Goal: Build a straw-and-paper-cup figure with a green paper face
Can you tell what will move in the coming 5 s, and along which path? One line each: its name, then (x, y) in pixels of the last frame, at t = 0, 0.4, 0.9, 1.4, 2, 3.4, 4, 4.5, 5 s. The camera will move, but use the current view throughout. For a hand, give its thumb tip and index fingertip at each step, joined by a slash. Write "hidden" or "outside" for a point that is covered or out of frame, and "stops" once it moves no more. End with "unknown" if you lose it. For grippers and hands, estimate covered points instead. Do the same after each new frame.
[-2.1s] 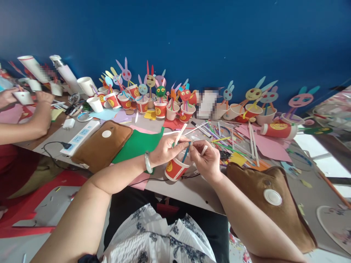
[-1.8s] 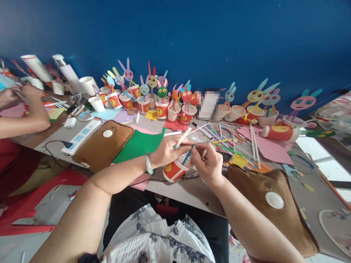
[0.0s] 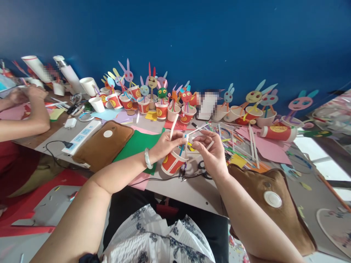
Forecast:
red paper cup with blue and white straws: (174, 159) (177, 152) (185, 144) (188, 142) (189, 142) (191, 141) (192, 141) (192, 141) (187, 141)
left hand: (191, 139)/(187, 141) (182, 129)/(180, 131) (181, 128)/(184, 133) (185, 132)/(182, 139) (185, 136)/(177, 142) (186, 139)/(181, 141) (187, 136)/(184, 139) (192, 141)/(185, 140) (187, 134)/(181, 140)
right hand: (194, 141)/(202, 133) (187, 143)/(188, 137) (193, 139)/(195, 141) (196, 138)/(199, 140) (196, 139)/(198, 141) (199, 139)/(201, 142) (200, 137)/(202, 140) (198, 137)/(201, 140) (196, 139)/(198, 142)

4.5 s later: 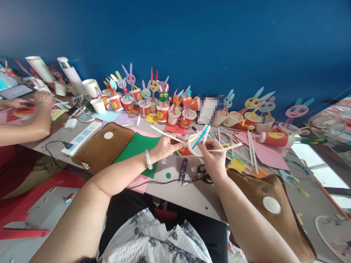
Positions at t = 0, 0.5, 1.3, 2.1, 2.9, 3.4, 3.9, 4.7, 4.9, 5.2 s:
left hand: (192, 145)/(185, 143) (188, 137)/(182, 143) (185, 138)/(181, 138) (186, 143)/(182, 143) stops

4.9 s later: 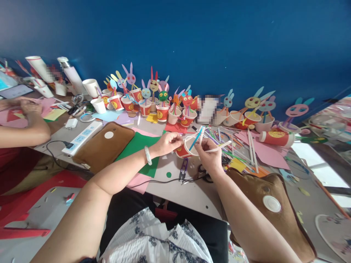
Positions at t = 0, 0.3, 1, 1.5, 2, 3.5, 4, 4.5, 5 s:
red paper cup with blue and white straws: (188, 146) (188, 146) (189, 146) (189, 146) (189, 146) (191, 142) (185, 148) (184, 152) (184, 154)
left hand: (185, 142)/(181, 144) (185, 143)/(181, 144) (184, 142)/(181, 143) (183, 143)/(181, 143) (183, 143)/(181, 144) (181, 135)/(181, 137) (183, 136)/(181, 144) stops
right hand: (196, 143)/(197, 145) (195, 143)/(197, 145) (196, 143)/(197, 146) (196, 143)/(197, 146) (196, 143)/(197, 145) (197, 143)/(197, 144) (189, 149)/(189, 151) (189, 145)/(191, 150) (188, 145)/(191, 151)

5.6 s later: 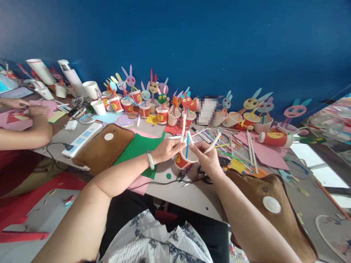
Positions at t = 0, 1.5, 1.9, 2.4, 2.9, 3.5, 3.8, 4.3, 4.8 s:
red paper cup with blue and white straws: (185, 157) (185, 152) (187, 150) (189, 149) (190, 149) (184, 149) (183, 151) (183, 150) (188, 150)
left hand: (187, 143)/(174, 151) (192, 146)/(187, 142) (175, 130)/(175, 132) (182, 136)/(179, 140) (186, 141)/(190, 144) (189, 156)/(186, 144) (186, 155)/(184, 149) (188, 155)/(185, 148) (179, 142)/(185, 141)
right hand: (190, 145)/(192, 150) (180, 155)/(187, 138) (183, 151)/(193, 135) (185, 149)/(193, 136) (180, 155)/(190, 136) (179, 157)/(186, 139) (176, 158)/(185, 140) (177, 155)/(185, 139) (179, 156)/(191, 138)

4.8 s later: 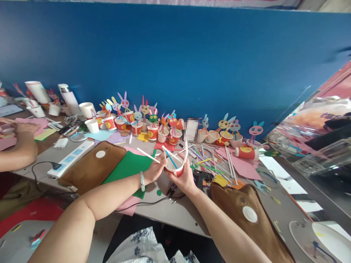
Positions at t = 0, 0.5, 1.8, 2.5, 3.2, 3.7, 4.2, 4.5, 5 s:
red paper cup with blue and white straws: (175, 165) (178, 164) (178, 166) (174, 165) (169, 171) (170, 181) (173, 179) (173, 179) (166, 164)
left hand: (167, 158)/(173, 157) (170, 156)/(168, 160) (173, 156)/(168, 163) (175, 161)/(171, 155) (176, 171)/(176, 157) (178, 186)/(182, 175) (179, 181)/(179, 169) (179, 174)/(178, 169) (164, 148)/(166, 155)
right hand: (167, 171)/(177, 153) (171, 168)/(180, 153) (173, 166)/(180, 153) (168, 170)/(178, 152) (194, 167)/(176, 150) (183, 164)/(175, 163) (182, 160)/(179, 160) (183, 159)/(179, 159) (173, 167)/(173, 158)

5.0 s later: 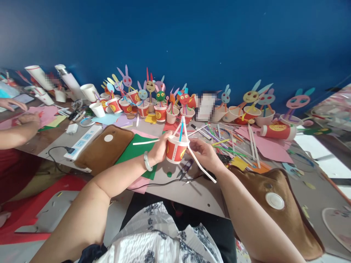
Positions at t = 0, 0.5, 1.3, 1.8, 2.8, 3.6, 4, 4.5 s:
red paper cup with blue and white straws: (177, 148) (182, 157) (189, 167) (189, 167) (189, 167) (174, 147) (171, 145) (178, 160)
left hand: (174, 130)/(177, 138) (187, 146)/(184, 150) (192, 157)/(191, 156) (193, 156)/(192, 156) (192, 156)/(191, 158) (175, 128)/(173, 134) (171, 122)/(169, 126) (184, 141)/(182, 145)
right hand: (185, 150)/(185, 141) (192, 145)/(192, 141) (197, 145)/(198, 148) (197, 145)/(199, 152) (199, 149)/(198, 150) (233, 129)/(216, 127) (194, 144)/(194, 144) (190, 147)/(193, 150)

